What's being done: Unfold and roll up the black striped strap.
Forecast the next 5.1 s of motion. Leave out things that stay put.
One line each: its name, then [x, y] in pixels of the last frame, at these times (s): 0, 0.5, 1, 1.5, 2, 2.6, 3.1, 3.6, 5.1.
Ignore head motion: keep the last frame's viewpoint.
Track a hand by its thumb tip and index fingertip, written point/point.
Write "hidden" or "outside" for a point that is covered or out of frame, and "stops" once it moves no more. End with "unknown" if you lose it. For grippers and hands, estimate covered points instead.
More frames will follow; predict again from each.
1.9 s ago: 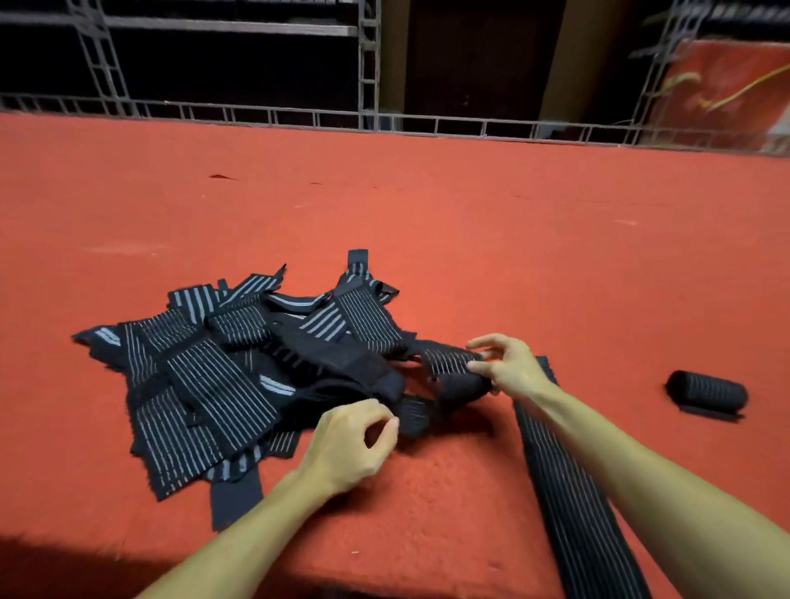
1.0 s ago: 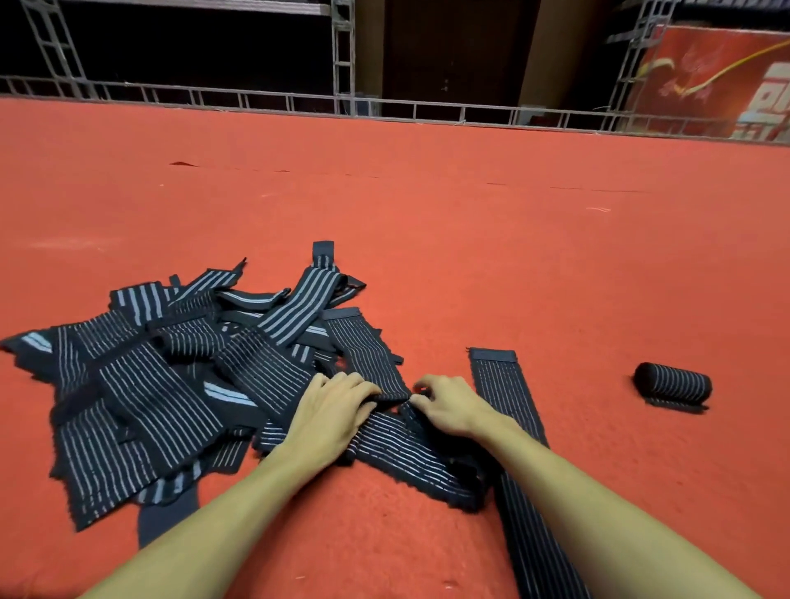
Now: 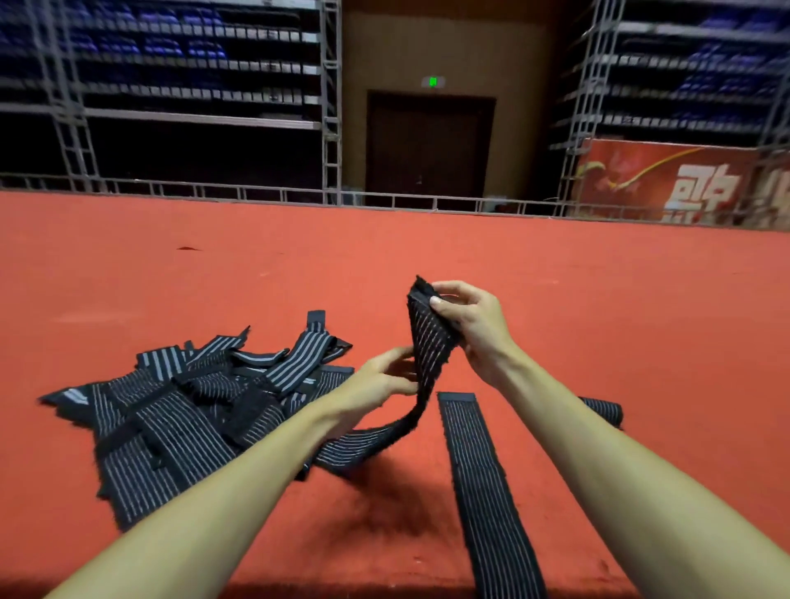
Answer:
black striped strap: [486, 500] [486, 500] [486, 500] [486, 500] [486, 500] [481, 496] [502, 465] [472, 492] [423, 468]
black striped strap: [417, 389] [465, 447] [430, 498] [422, 516] [410, 541] [410, 541] [410, 541] [410, 541] hidden
left hand: [416, 388]/[432, 352] [436, 373]/[438, 350] [417, 428]/[416, 430] [407, 432]/[406, 423] [451, 426]/[458, 427] [457, 426]/[443, 407] [484, 445]/[480, 434] [457, 457]/[459, 452] [397, 388]/[399, 388]
right hand: [428, 304]/[425, 294] [447, 301]/[443, 295] [428, 365]/[431, 361] [416, 393]/[419, 391] [482, 400]/[476, 395] [483, 390]/[486, 386] [499, 356]/[502, 352] [465, 374]/[470, 371] [423, 393]/[421, 389]

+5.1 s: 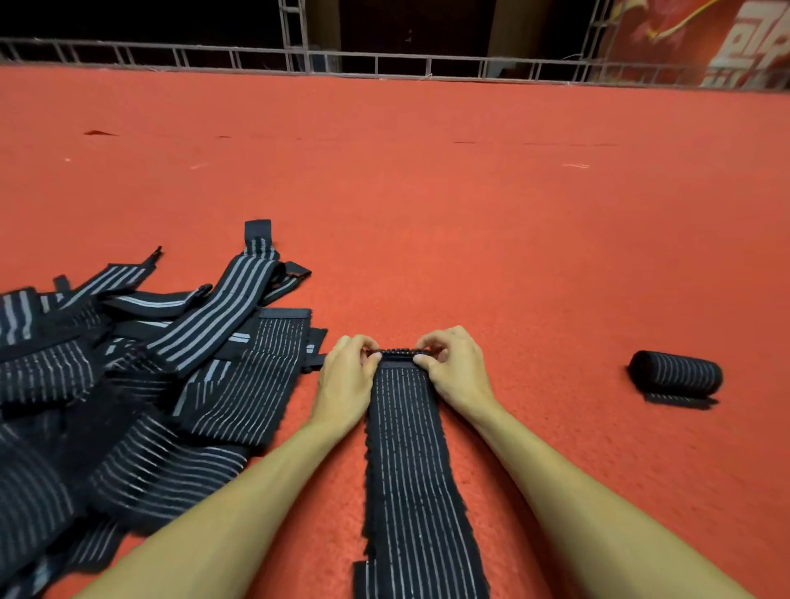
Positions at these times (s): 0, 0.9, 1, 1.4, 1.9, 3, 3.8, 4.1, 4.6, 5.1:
black striped strap: [415, 475] hidden hidden [467, 555] [450, 500] [451, 516] [454, 508] [450, 504] [455, 509] [448, 504]
right hand: [415, 353]/[412, 347] [756, 284]/[612, 247] [568, 282]/[537, 277] [459, 336]/[452, 339] [442, 358]/[433, 374] [439, 361]/[434, 372] [432, 388]/[435, 370] [442, 364]/[431, 385] [434, 395]/[440, 381] [434, 372]/[430, 361]

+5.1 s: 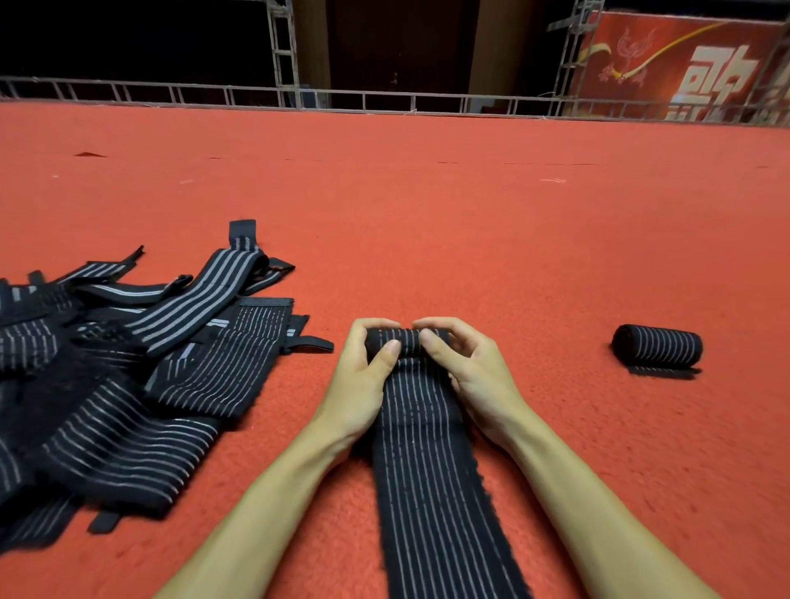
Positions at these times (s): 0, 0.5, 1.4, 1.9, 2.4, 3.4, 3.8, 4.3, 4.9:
black striped strap: [427, 445] [426, 442] [414, 433] [417, 414] [405, 393] [407, 372] [414, 370] [409, 350] [421, 362]
left hand: [399, 342]/[403, 329] [395, 361]/[397, 321] [391, 366]/[406, 336] [400, 338]/[402, 331] [393, 363]/[401, 334] [398, 351]/[399, 326] [399, 333]/[406, 324] [397, 346]/[392, 323] [414, 366]/[408, 342]
right hand: [415, 336]/[412, 328] [418, 355]/[420, 343] [412, 337]/[407, 345] [430, 369]/[428, 338] [418, 333]/[411, 345] [418, 332]/[412, 323] [414, 345]/[419, 330] [416, 347]/[417, 316] [438, 370]/[438, 336]

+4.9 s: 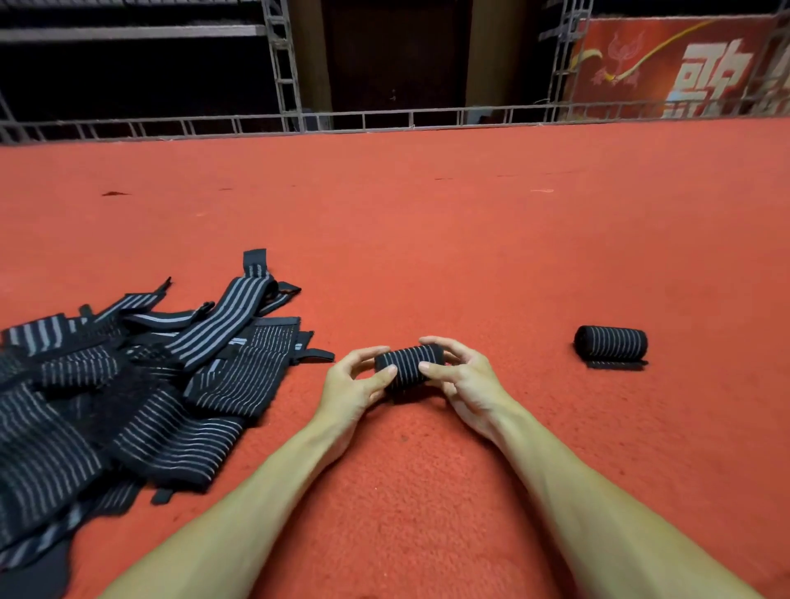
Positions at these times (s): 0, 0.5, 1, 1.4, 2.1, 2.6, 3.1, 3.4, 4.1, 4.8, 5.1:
black striped strap: [409, 366] [585, 379] [608, 368] [614, 368] [630, 365] stops
black striped strap: [251, 368] [251, 368] [251, 368] [251, 368] [251, 368] [272, 358] [353, 415] [411, 453] [437, 483] [464, 416] [573, 534]
left hand: [396, 368]/[391, 349] [583, 383]/[583, 361] [608, 364]/[595, 341] [581, 392]/[572, 360] [196, 410]/[224, 393] [185, 430]/[199, 419] [222, 433]/[236, 419] [344, 425]/[357, 416] [350, 414]/[355, 407] [456, 453]/[474, 446] [534, 471]/[555, 447]
right hand: [417, 370]/[416, 342] [612, 388]/[617, 359] [639, 369]/[648, 345] [651, 370]/[659, 340] [296, 396]/[292, 380] [250, 399]/[256, 409] [381, 441]/[391, 435] [446, 485]/[447, 479] [377, 387]/[386, 372] [485, 257]/[499, 256] [514, 241]/[527, 238]

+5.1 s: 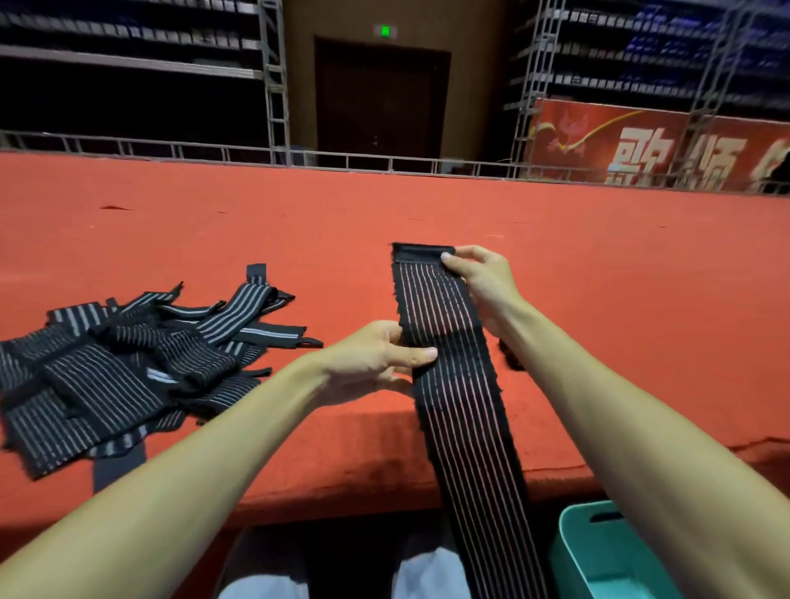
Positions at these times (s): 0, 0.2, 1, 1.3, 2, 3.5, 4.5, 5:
black striped strap: [459, 401] [432, 429] [405, 432] [415, 444] stops
black striped strap: [225, 394] [225, 394] [225, 394] [225, 394] [225, 394] [334, 399] [356, 369] [351, 344]
left hand: [436, 356]/[449, 351] [427, 389]/[437, 384] [388, 387]/[389, 381] [378, 384]/[386, 381] [183, 387]/[194, 377] [264, 395]/[271, 395] [355, 348]/[341, 343] [316, 365]/[303, 318]
right hand: [441, 258]/[446, 256] [445, 297]/[448, 294] [406, 348]/[407, 339] [407, 365]/[398, 352] [252, 364]/[254, 354] [341, 373]/[345, 371] [350, 338]/[348, 338] [391, 287]/[369, 273]

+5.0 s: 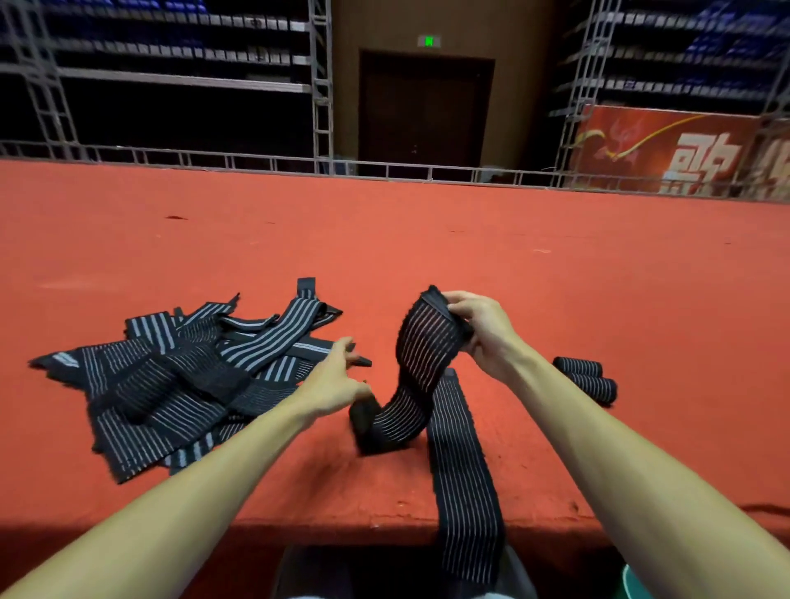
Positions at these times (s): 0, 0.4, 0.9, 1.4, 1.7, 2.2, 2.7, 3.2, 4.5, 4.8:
black striped strap: [464, 475] [464, 475] [464, 475] [464, 475] [464, 475] [464, 475] [457, 459] [466, 419] [398, 440] [396, 434]
black striped strap: [413, 377] [404, 371] [408, 445] [400, 460] [403, 478] [391, 494] [391, 494] [391, 494] hidden hidden
left hand: [371, 390]/[359, 341] [399, 367]/[408, 359] [405, 416]/[413, 414] [383, 417]/[375, 394] [389, 416]/[388, 397] [431, 407]/[438, 409] [437, 412]/[421, 382] [461, 420]/[465, 419] [379, 372]/[379, 367] [377, 367]/[382, 361]
right hand: [450, 317]/[428, 302] [427, 233]/[414, 224] [408, 329]/[410, 324] [400, 360]/[404, 357] [400, 367]/[403, 363] [461, 375]/[457, 371] [457, 371]/[461, 367] [468, 315]/[473, 310] [406, 371]/[407, 366] [404, 367]/[403, 365]

